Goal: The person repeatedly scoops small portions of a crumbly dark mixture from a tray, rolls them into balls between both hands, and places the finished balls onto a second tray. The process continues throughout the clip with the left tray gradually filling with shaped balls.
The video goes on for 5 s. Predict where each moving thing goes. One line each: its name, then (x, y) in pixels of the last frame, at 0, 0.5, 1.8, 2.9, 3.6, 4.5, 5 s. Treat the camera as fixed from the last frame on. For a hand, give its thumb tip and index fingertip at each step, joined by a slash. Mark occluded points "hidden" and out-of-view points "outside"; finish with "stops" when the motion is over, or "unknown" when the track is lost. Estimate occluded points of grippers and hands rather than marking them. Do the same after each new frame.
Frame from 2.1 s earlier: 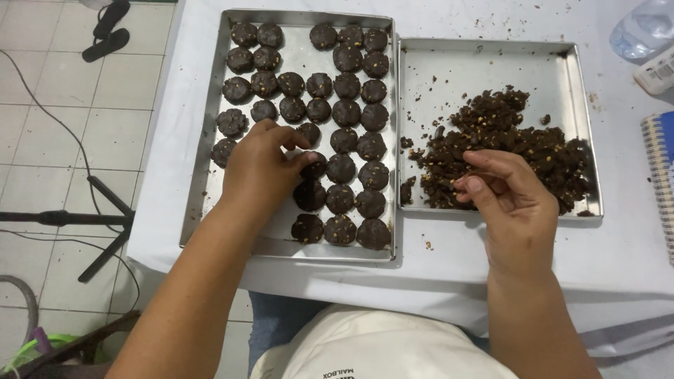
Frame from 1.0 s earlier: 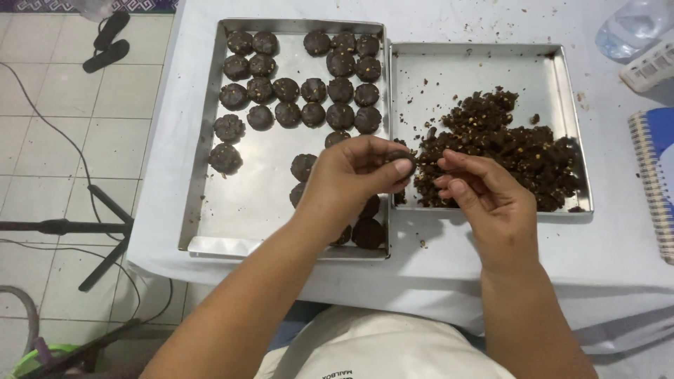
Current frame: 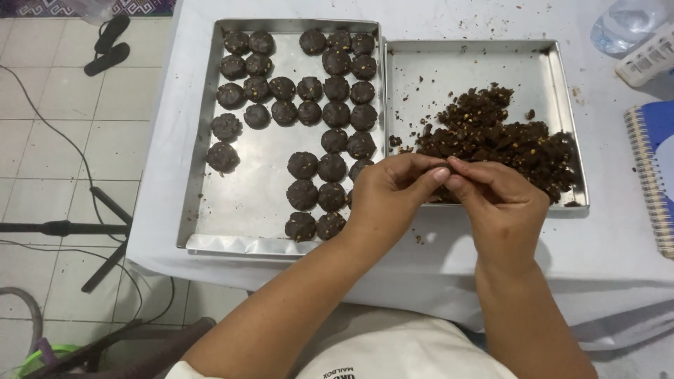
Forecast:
dark chocolate dough ball: (443, 175) (448, 170) (445, 173) (302, 133) (308, 142) stops
left hand: (448, 171)/(444, 163) (443, 168)/(436, 154) (441, 170)/(437, 168) (304, 124)/(299, 127) (304, 113)/(293, 121) (286, 115)/(302, 98) (267, 161)/(304, 131)

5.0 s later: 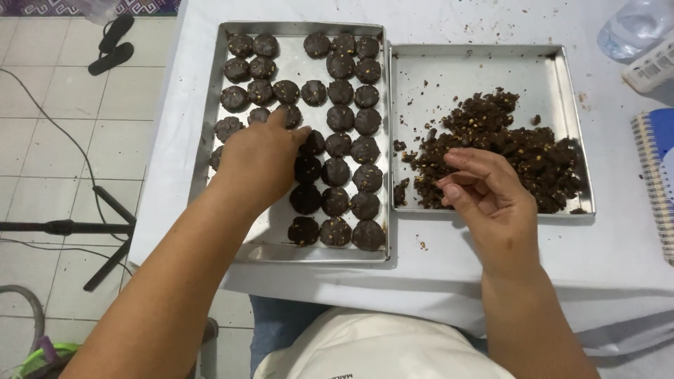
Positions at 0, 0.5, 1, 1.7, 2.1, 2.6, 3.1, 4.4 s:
dark chocolate dough ball: hidden hidden (428, 183) (454, 180) (453, 176) (452, 177) (460, 178) (452, 172)
left hand: (269, 161)/(307, 131) (280, 172)/(303, 135) (431, 192)/(432, 172) (456, 180)/(451, 170) (458, 178)/(450, 167) (451, 179)/(444, 172) (442, 170)/(434, 152) (450, 180)/(443, 160)
right hand: (449, 189)/(451, 161) (450, 189)/(452, 160) (443, 195)/(452, 160) (457, 183)/(465, 164) (456, 184)/(470, 162) (455, 183)/(463, 164) (468, 178)/(476, 168) (446, 186)/(467, 153)

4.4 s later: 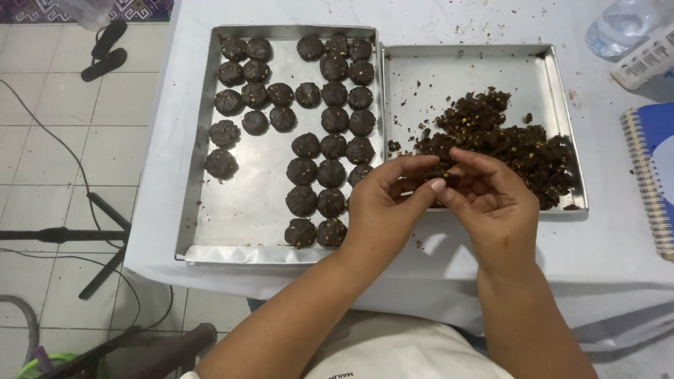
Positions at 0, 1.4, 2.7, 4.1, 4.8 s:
dark chocolate dough ball: (443, 174) (309, 121) stops
dark chocolate dough ball: (307, 95) (307, 95) (441, 184) (442, 178) (421, 167)
left hand: (442, 181)/(435, 161) (309, 114)/(306, 107) (444, 188)/(445, 175) (432, 179)/(433, 171) (417, 170)/(415, 163)
right hand: (439, 187)/(459, 154) (461, 183)/(459, 160) (448, 189)/(458, 169) (438, 193)/(457, 155) (435, 201)/(463, 139)

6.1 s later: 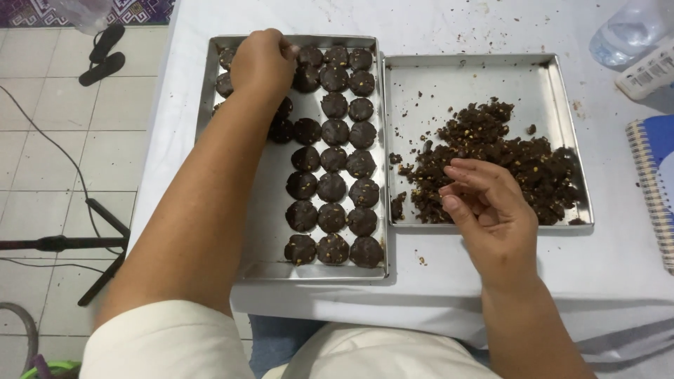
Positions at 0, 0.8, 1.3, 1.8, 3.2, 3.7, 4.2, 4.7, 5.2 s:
dark chocolate dough ball: (309, 56) (305, 27) (305, 28) (289, 34) (308, 55) stops
dark chocolate dough ball: (284, 106) (284, 106) (284, 106) (284, 106) (284, 106) (281, 105) (297, 102) (432, 206) (434, 208)
left hand: (290, 47)/(288, 58) (309, 13)/(310, 22) (317, 26)/(314, 25) (298, 27)/(298, 29) (282, 46)/(299, 47) (279, 83)/(277, 89) (304, 103)/(309, 86) (435, 206)/(432, 192) (435, 212)/(430, 197)
right hand: (447, 201)/(452, 172) (446, 201)/(450, 172) (444, 201)/(447, 172) (443, 203)/(446, 175) (445, 203)/(448, 175) (444, 202)/(443, 174) (441, 205)/(442, 173) (434, 221)/(445, 190) (432, 210)/(441, 191)

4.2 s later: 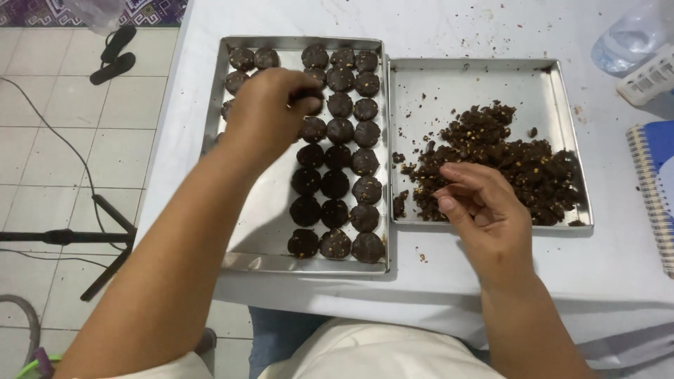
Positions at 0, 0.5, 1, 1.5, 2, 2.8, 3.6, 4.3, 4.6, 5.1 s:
dark chocolate dough ball: (307, 100) (436, 203) (438, 204) (449, 205) (446, 207) (436, 207) (432, 206) (439, 200) (433, 194) (429, 193)
left hand: (314, 102)/(318, 87) (439, 204)/(436, 191) (439, 209)/(435, 194) (442, 210)/(442, 199) (445, 207)/(441, 200) (431, 205)/(427, 200) (425, 197)/(423, 190) (435, 209)/(429, 193) (428, 202)/(417, 188) (426, 201)/(419, 180)
right hand: (445, 204)/(446, 172) (437, 220)/(449, 189) (436, 208)/(445, 190) (443, 213)/(458, 195) (451, 206)/(454, 196) (438, 216)/(450, 196) (429, 224)/(449, 181) (445, 213)/(457, 188) (446, 216)/(453, 169) (443, 222)/(451, 167)

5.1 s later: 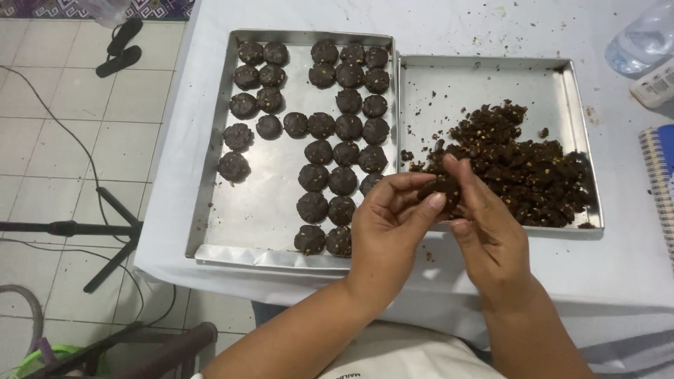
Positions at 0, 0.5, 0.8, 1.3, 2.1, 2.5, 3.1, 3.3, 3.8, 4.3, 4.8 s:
dark chocolate dough ball: (444, 193) (299, 91) (304, 83) (322, 94) (322, 103) stops
dark chocolate dough ball: (296, 124) (296, 124) (296, 124) (296, 124) (296, 124) (295, 129) (416, 207) (441, 212) (449, 213) (448, 214) (453, 205)
left hand: (438, 201)/(431, 179) (295, 85)/(291, 75) (310, 87)/(304, 73) (319, 84)/(320, 83) (292, 86)/(301, 86) (300, 137)/(289, 124) (417, 214)/(421, 196) (440, 212)/(436, 198) (452, 218)/(450, 207) (448, 212)/(447, 199) (448, 205)/(446, 198)
right hand: (455, 222)/(465, 167) (466, 201)/(487, 157) (461, 201)/(474, 161) (458, 201)/(464, 166) (459, 202)/(464, 167) (457, 203)/(461, 169) (434, 237)/(446, 184) (443, 225)/(455, 196) (449, 221)/(464, 204) (448, 222)/(462, 195) (452, 222)/(477, 175)

